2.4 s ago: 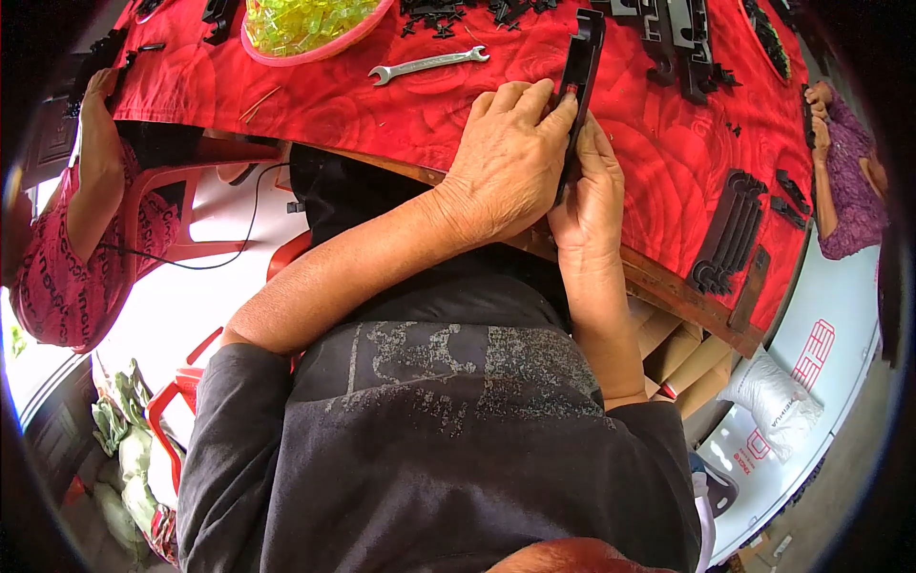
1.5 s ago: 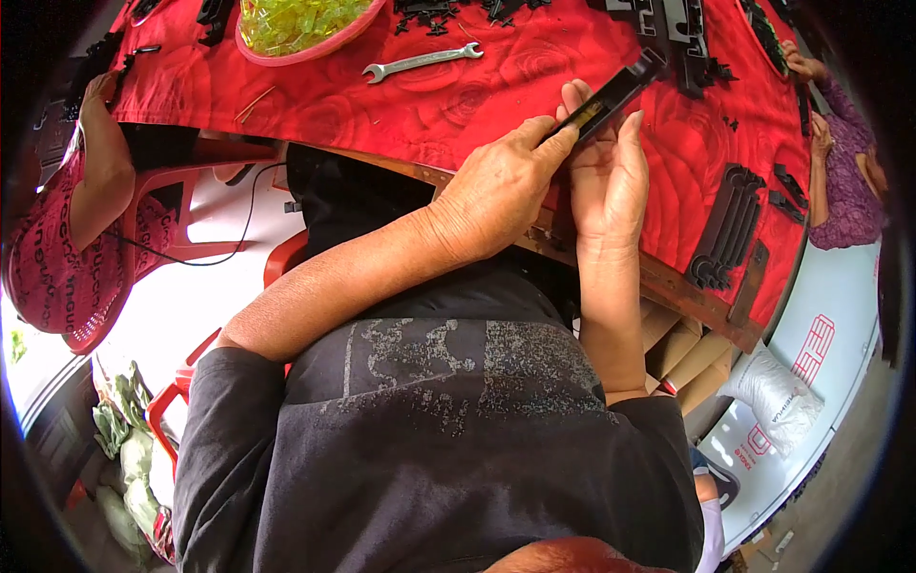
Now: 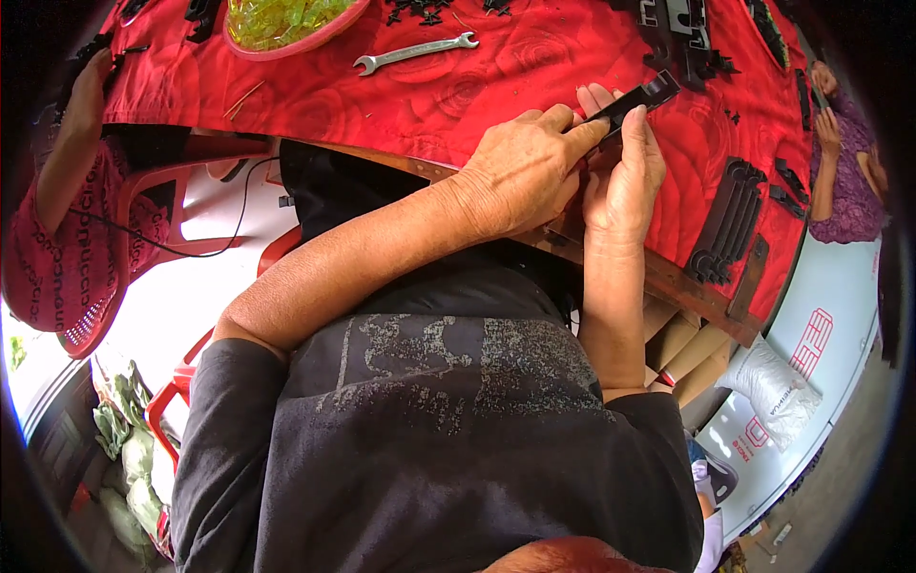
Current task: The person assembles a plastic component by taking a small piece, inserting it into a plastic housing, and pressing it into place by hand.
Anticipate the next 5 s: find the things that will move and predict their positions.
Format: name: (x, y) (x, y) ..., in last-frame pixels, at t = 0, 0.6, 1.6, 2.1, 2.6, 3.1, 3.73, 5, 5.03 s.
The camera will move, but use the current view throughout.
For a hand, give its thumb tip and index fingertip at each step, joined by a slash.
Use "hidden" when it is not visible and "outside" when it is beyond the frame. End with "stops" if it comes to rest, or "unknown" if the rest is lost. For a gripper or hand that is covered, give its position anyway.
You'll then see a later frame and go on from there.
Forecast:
long black plastic housing: (598, 123) (587, 128) (592, 126) (589, 125) (585, 130) (589, 124) (575, 132) (568, 137) (566, 137)
left hand: (570, 170)/(596, 126) (560, 175)/(567, 143) (564, 170)/(589, 123) (561, 175)/(577, 133) (559, 175)/(572, 140) (558, 170)/(585, 123) outside (543, 105)/(538, 113) (541, 107)/(538, 113)
right hand: (644, 108)/(611, 94) (632, 105)/(604, 97) (629, 107)/(599, 95) (630, 104)/(603, 95) (628, 105)/(600, 95) (621, 106)/(592, 99) (620, 104)/(595, 97) (601, 103)/(583, 106) (601, 102)/(582, 106)

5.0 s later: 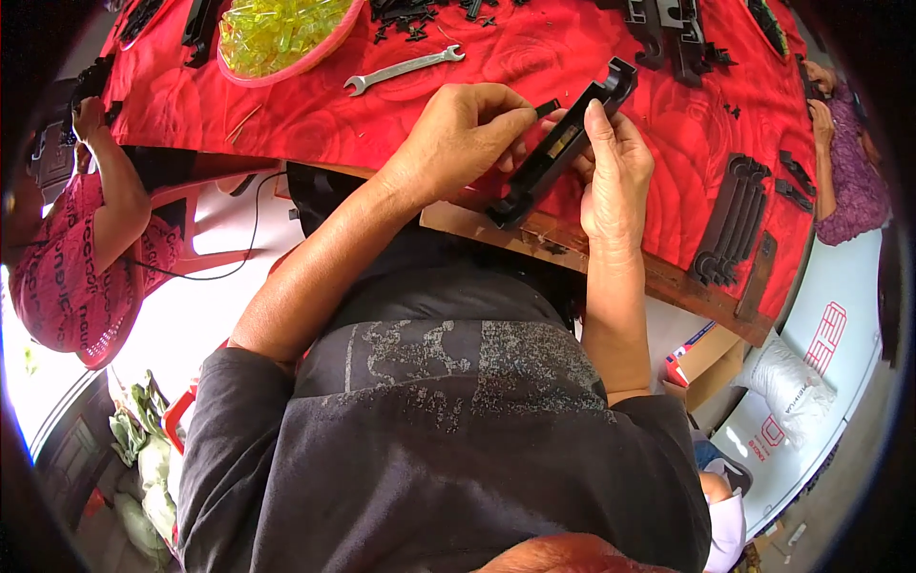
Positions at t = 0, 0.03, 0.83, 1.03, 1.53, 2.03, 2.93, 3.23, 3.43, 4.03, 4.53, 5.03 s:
small black plastic clip: (545, 109) (547, 110) (547, 125) hidden hidden hidden hidden (548, 141) (562, 137) hidden hidden hidden
left hand: (532, 114)/(530, 121) (531, 115)/(530, 121) (527, 141)/(521, 141) (529, 153)/(520, 154) (525, 154)/(523, 156) (519, 156)/(515, 157) (511, 152)/(508, 148) (522, 149)/(526, 134) (536, 147)/(545, 134) (534, 146)/(532, 134) (514, 154)/(508, 147) (499, 153)/(492, 146)
right hand: (592, 106)/(576, 111) (592, 106)/(575, 111) (596, 104)/(580, 110) (600, 102)/(583, 109) (604, 108)/(587, 106) (596, 107)/(583, 109) (593, 112)/(586, 103) (594, 112)/(590, 109) (604, 110)/(581, 107) (620, 108)/(596, 106) (611, 119)/(612, 102) (593, 146)/(640, 116)

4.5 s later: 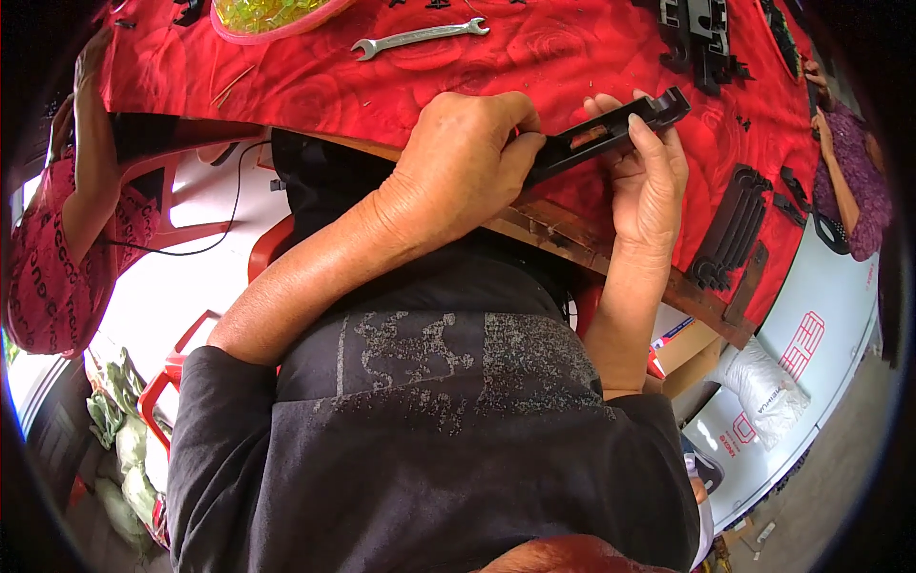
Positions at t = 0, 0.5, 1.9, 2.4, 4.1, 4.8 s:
long black plastic housing: (587, 139) (566, 139) (569, 150) (570, 149) (545, 145) (543, 144)
left hand: (534, 140)/(527, 132) (520, 137)/(513, 129) (560, 135)/(551, 122) (559, 132)/(550, 122) (521, 162)/(516, 143) (527, 137)/(527, 116)
right hand: (636, 118)/(636, 100) (612, 142)/(660, 118) (595, 150)/(593, 130) (584, 148)/(584, 134) (584, 151)/(586, 143) (584, 151)/(586, 142)

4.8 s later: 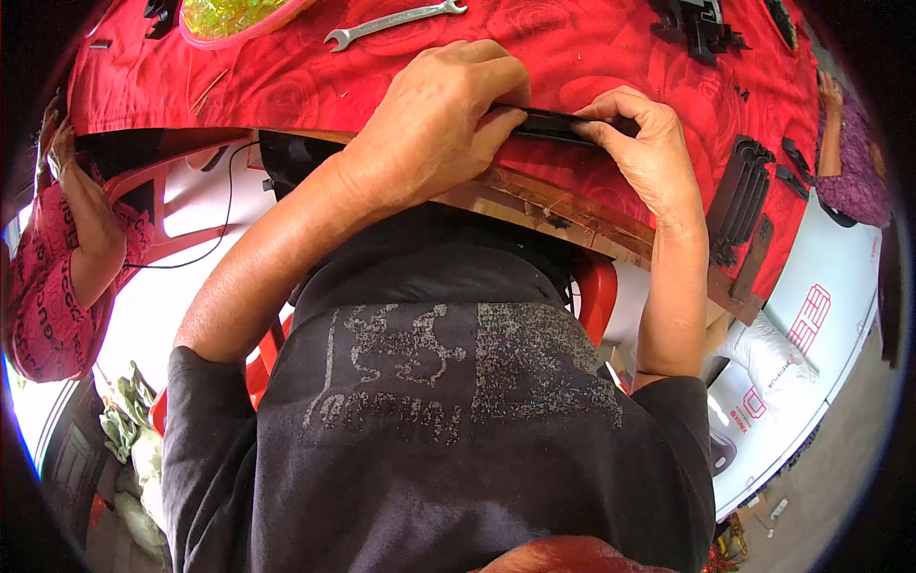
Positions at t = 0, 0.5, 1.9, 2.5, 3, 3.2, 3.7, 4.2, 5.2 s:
left hand: (516, 117)/(514, 95) (519, 106)/(522, 97) (523, 120)/(515, 100) (513, 117)/(509, 104) (501, 131)/(518, 106) (489, 146)/(513, 116) (500, 160)/(509, 124) (507, 161)/(510, 123) (509, 155)/(517, 117)

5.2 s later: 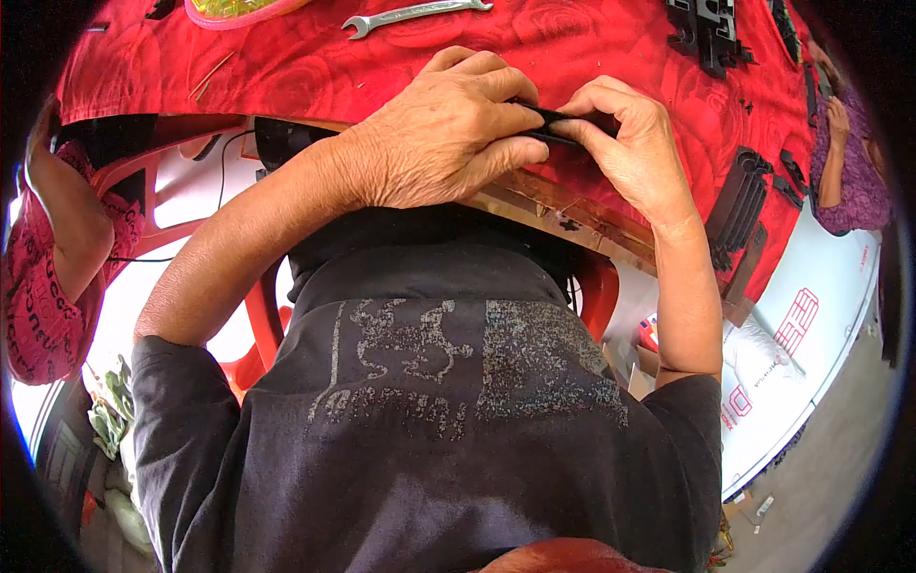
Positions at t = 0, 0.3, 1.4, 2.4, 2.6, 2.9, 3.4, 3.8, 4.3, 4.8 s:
left hand: (529, 156)/(536, 118) (512, 107)/(517, 93) (513, 133)/(527, 117) (538, 159)/(542, 121) (539, 164)/(545, 122) (538, 164)/(545, 123) (535, 162)/(544, 125) stops

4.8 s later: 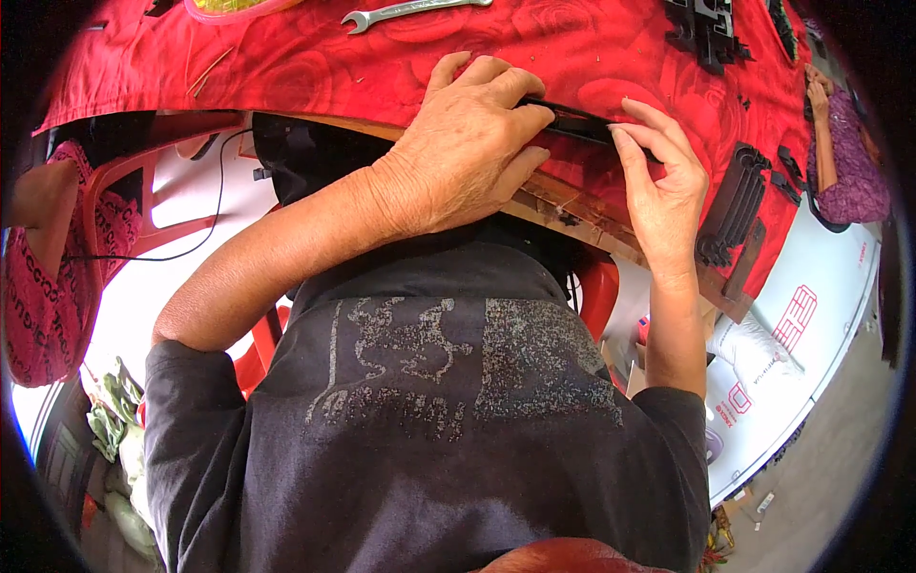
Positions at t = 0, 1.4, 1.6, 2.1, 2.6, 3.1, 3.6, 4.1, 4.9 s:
left hand: (532, 152)/(544, 116) (548, 159)/(546, 115) (554, 168)/(551, 119) (534, 105)/(540, 86) (537, 118)/(534, 101) (552, 122)/(550, 97) (543, 117)/(549, 98) (555, 120)/(551, 100) (545, 113)/(542, 97)
right hand: (618, 135)/(621, 127) (590, 127)/(609, 122) stops

